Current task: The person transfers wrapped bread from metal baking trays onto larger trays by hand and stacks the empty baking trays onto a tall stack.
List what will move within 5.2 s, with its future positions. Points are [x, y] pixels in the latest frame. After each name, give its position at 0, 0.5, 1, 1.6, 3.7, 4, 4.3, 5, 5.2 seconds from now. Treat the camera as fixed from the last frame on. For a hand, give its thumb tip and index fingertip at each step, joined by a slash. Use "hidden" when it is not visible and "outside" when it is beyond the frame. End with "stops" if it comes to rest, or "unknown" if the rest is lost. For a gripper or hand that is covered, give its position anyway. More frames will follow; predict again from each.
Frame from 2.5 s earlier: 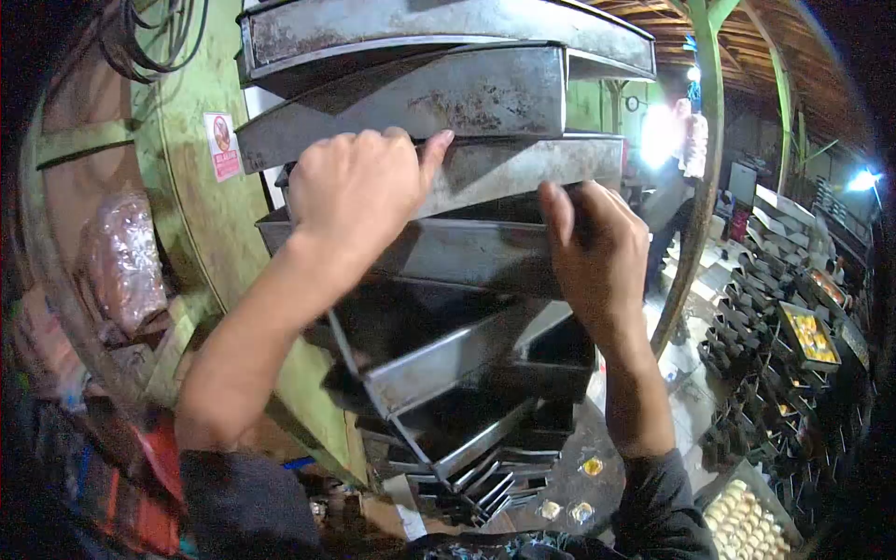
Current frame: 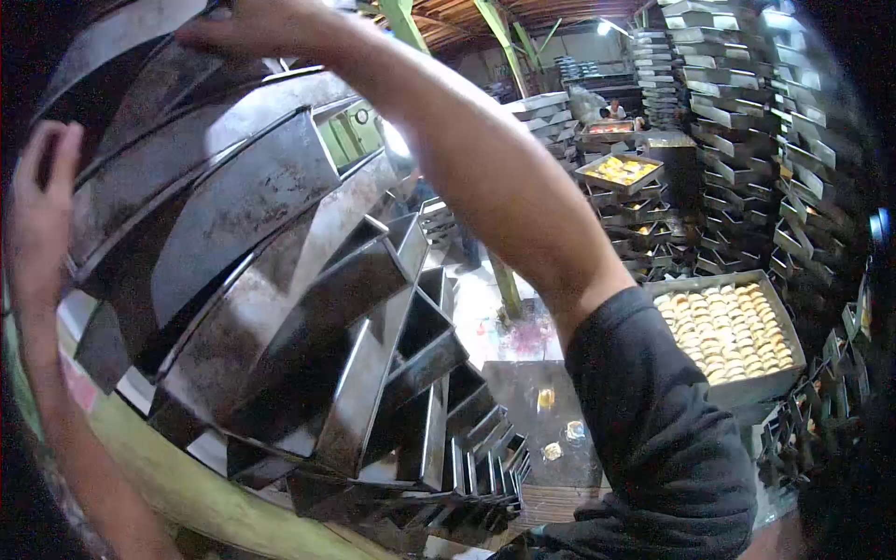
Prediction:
metal baking tray: hidden hidden [861, 350] [849, 373] [780, 330] stops
green-labelled wrapped bun: hidden hidden hidden [837, 374] [664, 349] stops
green-labelled wrapped bun: hidden hidden hidden [838, 338] [668, 325] [664, 326] stops
green-labelled wrapped bun: hidden hidden hidden [839, 307] [751, 312] [751, 312] [751, 312] [681, 298] [661, 314]
green-labelled wrapped bun: hidden hidden hidden [861, 326] [771, 319] [771, 319] [782, 320] [780, 290] [686, 287]
green-labelled wrapped bun: hidden hidden hidden [860, 372] hidden [790, 355] stops
green-labelled wrapped bun: hidden hidden hidden [857, 304] [769, 314] stops
green-labelled wrapped bun: hidden hidden hidden [871, 313] [785, 308] stops

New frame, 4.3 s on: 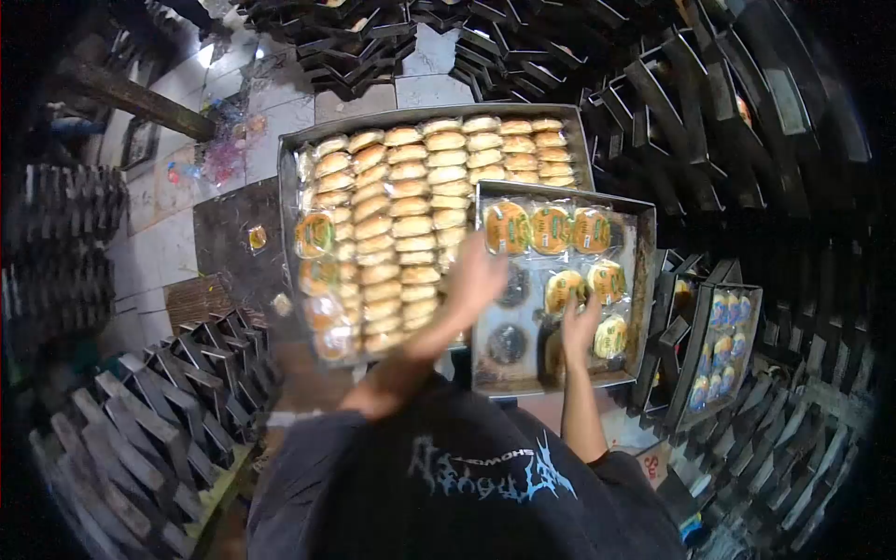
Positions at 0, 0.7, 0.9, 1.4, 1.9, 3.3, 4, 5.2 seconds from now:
green-labelled wrapped bun: [507, 227] [323, 206] [305, 209] stops
green-labelled wrapped bun: [564, 291] [577, 276] [337, 181] [306, 168] stops
green-labelled wrapped bun: [557, 353] [557, 353] [559, 352] [564, 349] [570, 346] [352, 335] [370, 334] [370, 334]
green-labelled wrapped bun: [609, 336] [609, 336] [609, 336] [609, 336] [609, 336] [360, 278] [361, 289] [361, 289]
green-labelled wrapped bun: [550, 230] [550, 230] [550, 230] [550, 230] [550, 230] [550, 230] [550, 230] [339, 261]
green-labelled wrapped bun: [606, 280] [606, 280] [606, 280] [606, 280] [606, 280] [606, 280] [611, 280] [352, 198]
left hand: [490, 246]/[468, 217] [343, 222]/[313, 196] [312, 215]/[291, 191] [309, 195]/[291, 173] [581, 367]/[571, 338] [343, 357]/[329, 339] [546, 275]/[533, 253] [350, 267]/[326, 244]
right hand: [564, 289]/[579, 279] [556, 275]/[560, 237] [306, 183]/[336, 160] [324, 176]/[329, 162] [624, 364]/[632, 352] [322, 289]/[334, 262] [620, 283]/[638, 269] [322, 209]/[355, 179]

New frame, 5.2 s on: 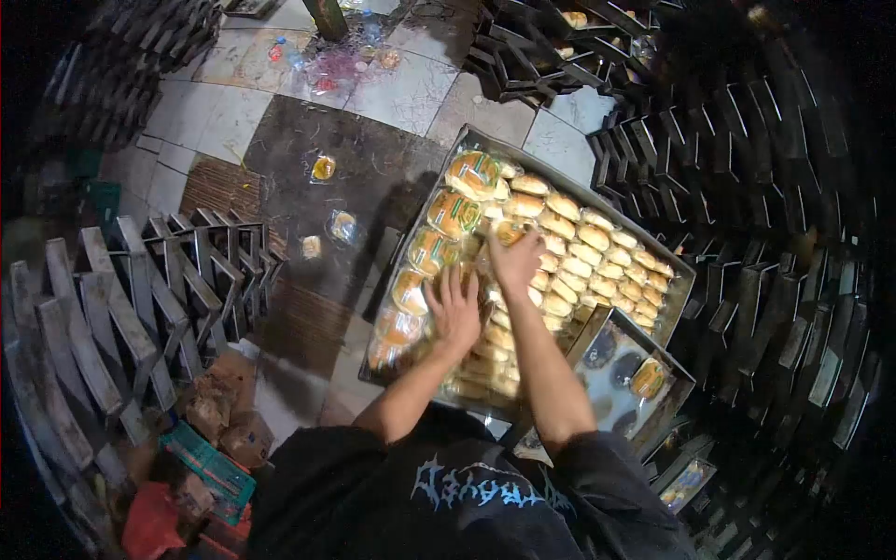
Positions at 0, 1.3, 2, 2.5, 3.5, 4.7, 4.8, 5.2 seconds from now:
green-labelled wrapped bun: [459, 284] [477, 292] hidden hidden [476, 288] stops
green-labelled wrapped bun: [647, 378] [634, 374] [511, 193] [509, 184] [517, 196] stops
left hand: [476, 303]/[471, 270] [515, 309]/[507, 286] [510, 275]/[511, 241] [524, 251]/[520, 215] [534, 448]/[525, 428] outside outside outside
right hand: [493, 237]/[537, 229] [638, 389]/[661, 368] [533, 197]/[543, 182] [527, 187]/[539, 166] [631, 475]/[642, 469] unknown

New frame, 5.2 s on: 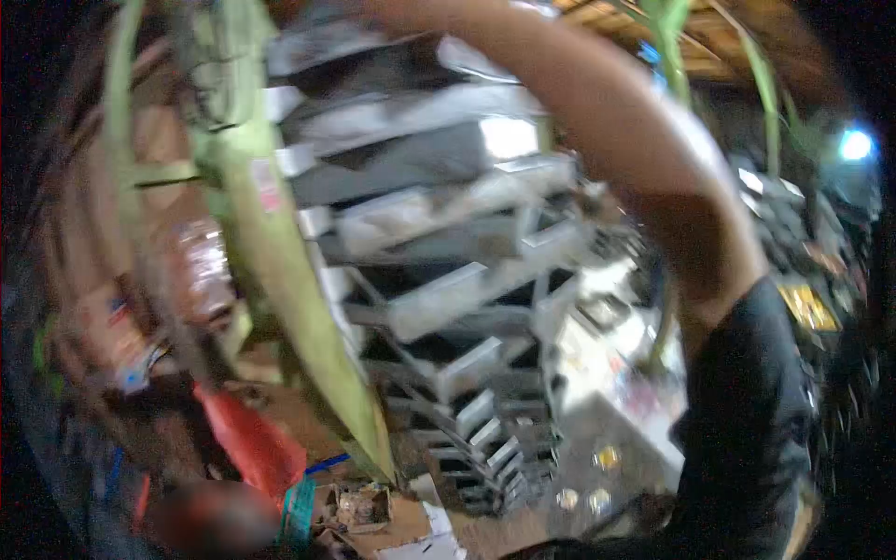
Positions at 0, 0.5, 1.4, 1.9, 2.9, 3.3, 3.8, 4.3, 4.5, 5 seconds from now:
blue-labelled wrapped bun: hidden hidden hidden outside hidden [722, 537] stops
blue-labelled wrapped bun: hidden hidden hidden hidden hidden [784, 544] [738, 514] [739, 514] [734, 520] [734, 520]
left hand: [226, 474]/[218, 472] [530, 552]/[525, 548] unknown

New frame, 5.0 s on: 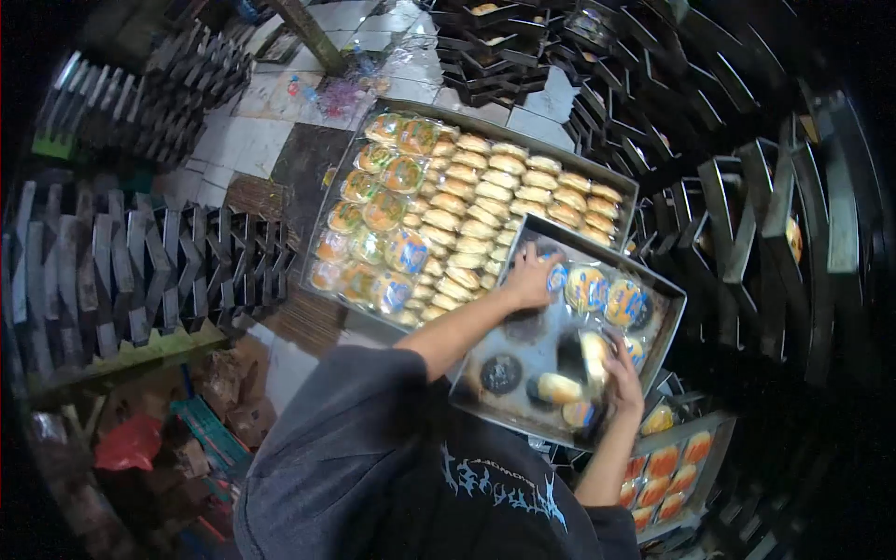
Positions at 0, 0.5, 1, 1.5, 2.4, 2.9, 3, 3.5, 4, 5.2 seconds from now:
blue-labelled wrapped bun: [546, 277] [419, 212] stops
blue-labelled wrapped bun: [595, 356] [516, 198] [446, 162] [444, 172] stops
blue-labelled wrapped bun: [559, 388] [559, 388] [559, 388] [529, 328] [452, 134] stops
blue-labelled wrapped bun: [587, 288] [587, 288] [587, 288] [587, 288] [587, 288] [587, 288] [587, 288] [592, 273] [421, 321] hidden
blue-labelled wrapped bun: [580, 412] [580, 412] [580, 412] [580, 412] hidden hidden hidden [578, 391] [578, 391] [449, 254]
left hand: [548, 293]/[557, 251] [421, 211]/[419, 182] [393, 183]/[384, 165] [448, 280]/[444, 258] [429, 170]/[427, 156] [443, 129]/[447, 114] [445, 133]/[451, 116] [609, 283]/[582, 251] [442, 332]/[423, 300] [476, 268]/[474, 256]
right hand: [603, 355]/[606, 324] [505, 180]/[516, 171] [416, 151]/[437, 138] [544, 331]/[569, 315] [430, 117]/[458, 109] [474, 127]/[481, 124] [513, 173]/[519, 165] [586, 397]/[609, 388] [558, 402]/[599, 384] [622, 326]/[638, 319]

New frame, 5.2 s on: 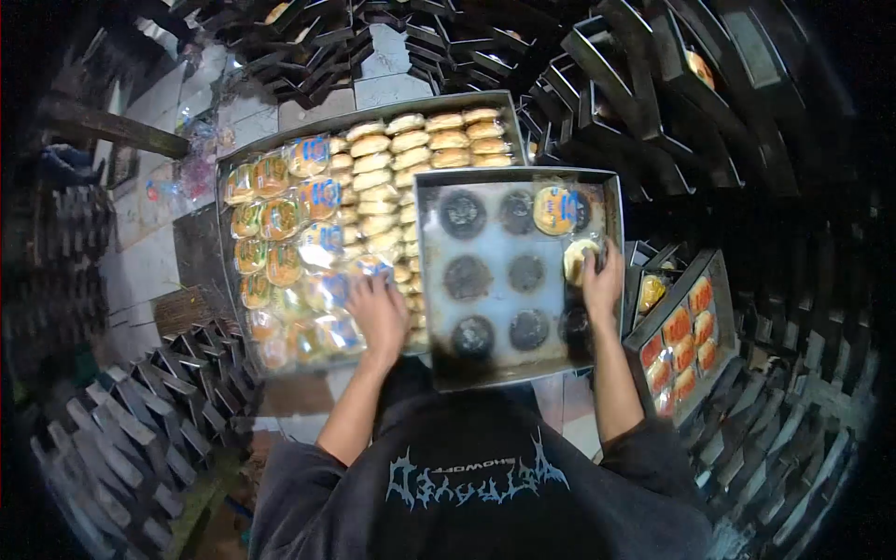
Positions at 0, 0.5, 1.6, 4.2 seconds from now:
blue-labelled wrapped bun: [556, 209] [556, 207] [332, 239] hidden
blue-labelled wrapped bun: [581, 260] [576, 273] [355, 188] hidden
left hand: [401, 285]/[392, 274] [581, 229]/[566, 191] [320, 220]/[312, 209] outside
right hand: [576, 253]/[588, 238] [568, 284]/[593, 257] [321, 186]/[336, 163] unknown

